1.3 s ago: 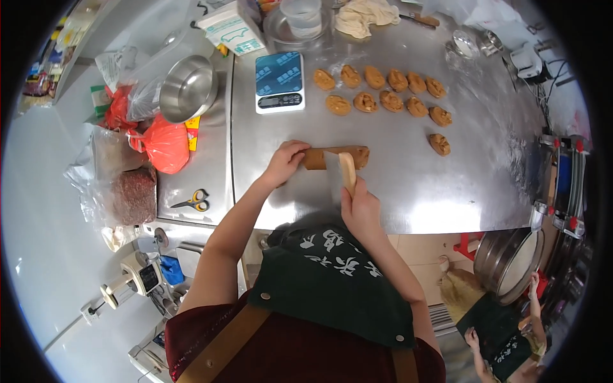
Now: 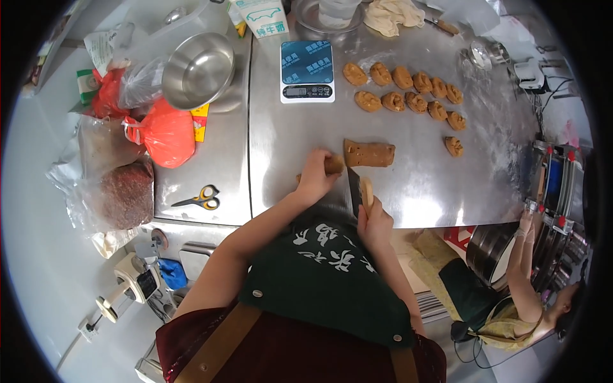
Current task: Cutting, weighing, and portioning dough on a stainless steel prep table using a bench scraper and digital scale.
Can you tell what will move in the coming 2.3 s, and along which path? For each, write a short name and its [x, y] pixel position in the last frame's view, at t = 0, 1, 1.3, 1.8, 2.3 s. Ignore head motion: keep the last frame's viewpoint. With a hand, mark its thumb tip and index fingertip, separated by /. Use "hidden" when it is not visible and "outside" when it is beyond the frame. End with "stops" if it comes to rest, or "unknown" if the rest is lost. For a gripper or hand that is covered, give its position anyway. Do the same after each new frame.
bench scraper with wooden handle: [361, 192] [359, 195] [359, 196] [369, 191] [341, 163]
brown dough slice: [332, 165] [304, 59] [304, 59] [325, 103] [315, 158]
left hand: [338, 174]/[330, 153] [278, 88]/[269, 65] [295, 71]/[288, 46] [325, 115]/[328, 97] [315, 162]/[316, 146]

